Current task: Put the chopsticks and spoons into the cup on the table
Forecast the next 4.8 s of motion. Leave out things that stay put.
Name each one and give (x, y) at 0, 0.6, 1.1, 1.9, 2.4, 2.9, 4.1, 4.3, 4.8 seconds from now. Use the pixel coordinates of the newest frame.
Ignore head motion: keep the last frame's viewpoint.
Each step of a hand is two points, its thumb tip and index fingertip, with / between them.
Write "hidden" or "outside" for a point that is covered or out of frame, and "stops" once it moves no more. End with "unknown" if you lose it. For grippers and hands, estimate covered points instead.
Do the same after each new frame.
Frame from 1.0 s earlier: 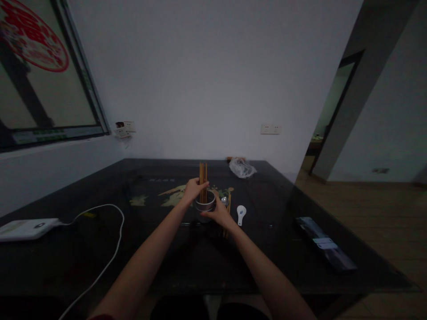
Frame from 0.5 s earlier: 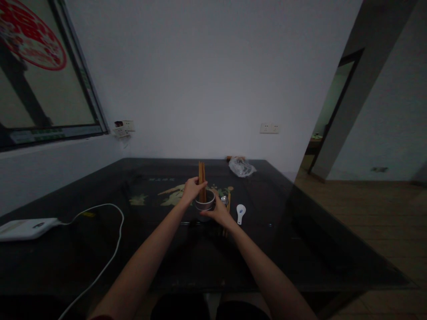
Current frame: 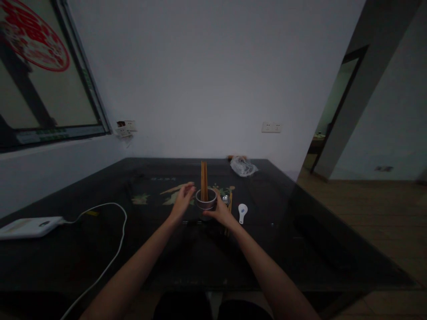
bunch of wooden chopsticks: (230, 207) (230, 207) (230, 207) (230, 207) (226, 217) (225, 211) (221, 214) (221, 214) (224, 211)
left hand: (194, 187)/(193, 185) (191, 193)/(191, 192) (212, 208)/(215, 206) (225, 232)/(230, 224) (225, 232)/(230, 225) (228, 234)/(233, 228) (228, 237)/(233, 230) stops
right hand: (203, 214)/(209, 189) (212, 215)/(217, 189) (236, 200)/(235, 195) (228, 209)/(231, 202) (231, 209)/(232, 200) (234, 201)/(236, 199) (230, 202)/(231, 209) (229, 202)/(231, 209) (234, 194)/(236, 193)

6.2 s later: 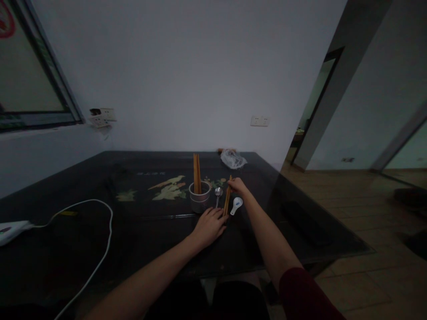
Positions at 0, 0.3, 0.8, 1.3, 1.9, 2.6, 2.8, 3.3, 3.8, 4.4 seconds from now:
bunch of wooden chopsticks: (228, 197) (227, 192) (221, 186) (219, 197) (222, 195) (223, 195) (222, 195) (224, 196) (228, 161) (204, 171)
left hand: (224, 227)/(229, 218) (223, 225)/(227, 218) (219, 206)/(219, 200) (220, 211)/(221, 210) (221, 212)/(222, 211) (222, 213)/(223, 212) (222, 213)/(223, 213) (195, 189)/(197, 182) (206, 205)/(194, 186) (204, 204)/(197, 191)
right hand: (225, 182)/(227, 186) (224, 182)/(227, 186) (219, 187)/(219, 189) (217, 196)/(217, 195) (221, 198)/(220, 196) (220, 200)/(221, 197) (220, 199)/(222, 199) (221, 195)/(222, 194) (227, 157)/(228, 157) (202, 169)/(204, 166)

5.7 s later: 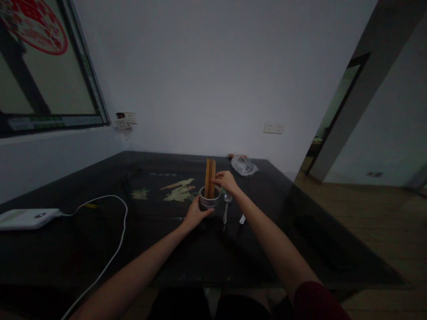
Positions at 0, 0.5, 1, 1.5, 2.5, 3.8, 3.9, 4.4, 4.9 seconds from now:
left hand: (213, 209)/(207, 195) (212, 209)/(206, 195) (213, 210)/(207, 194) (213, 210)/(206, 194) (208, 201)/(197, 184) (226, 234)/(232, 233) (229, 234)/(235, 234) (246, 209)/(243, 205) (245, 210)/(240, 210)
right hand: (210, 181)/(213, 180) (211, 179)/(213, 179) (212, 180)/(212, 180) (230, 187)/(229, 186) (236, 199)/(234, 202) unknown

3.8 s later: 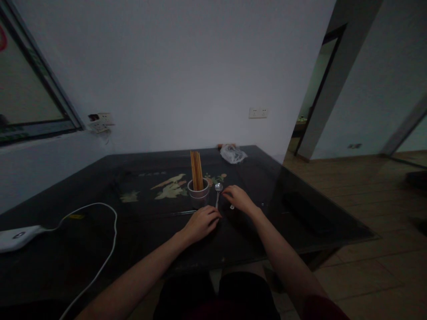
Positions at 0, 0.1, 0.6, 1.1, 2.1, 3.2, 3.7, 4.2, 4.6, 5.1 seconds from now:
white ceramic soup spoon: (233, 206) (233, 206) (233, 206) (236, 199) (184, 171) (194, 181) (195, 183) (195, 187) stops
left hand: (217, 222)/(224, 220) (220, 221)/(227, 220) (237, 195)/(234, 192) (236, 196)/(231, 197) (182, 165)/(181, 169) (190, 180)/(188, 184) (191, 183)/(189, 186) (193, 183)/(192, 185) (187, 181)/(190, 180) (190, 180)/(191, 182)

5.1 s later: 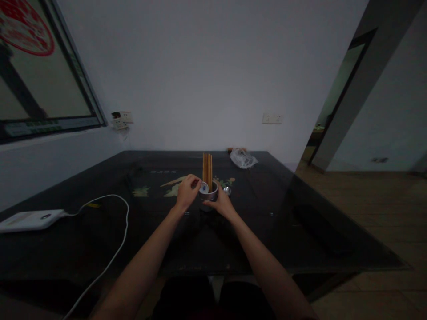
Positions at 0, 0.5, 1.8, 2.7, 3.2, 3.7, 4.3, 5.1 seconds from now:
shiny metal spoon: (227, 191) (227, 191) (227, 191) (227, 191) (226, 196) (227, 198) (230, 194) (230, 181)
left hand: (201, 181)/(201, 183) (200, 180)/(200, 184) (200, 183)/(202, 189) (223, 212)/(222, 220) (224, 223)/(228, 220) (224, 222)/(227, 215) (224, 223)/(225, 220) (225, 220)/(227, 218)
right hand: (205, 203)/(212, 181) (205, 203)/(212, 181) (205, 205)/(211, 182) (229, 195)/(231, 196) (225, 198)/(228, 201) (228, 198)/(229, 200) (233, 195)/(234, 197) (231, 183)/(232, 186)

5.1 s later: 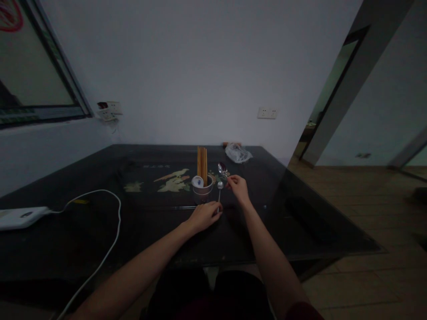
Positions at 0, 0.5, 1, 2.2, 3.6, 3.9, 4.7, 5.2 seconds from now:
shiny metal spoon: (225, 175) (218, 177) (225, 182) (232, 172) (209, 175) stops
left hand: (220, 214)/(222, 212) (220, 201)/(219, 208) (221, 205)/(220, 213) (200, 184)/(192, 172) (207, 194)/(200, 180) stops
right hand: (226, 177)/(227, 181) (216, 181)/(219, 182) (225, 175)/(225, 179) (243, 164)/(237, 169) (213, 172)/(214, 175) (214, 173)/(212, 174) (215, 172)/(214, 172) (218, 171)/(215, 172)

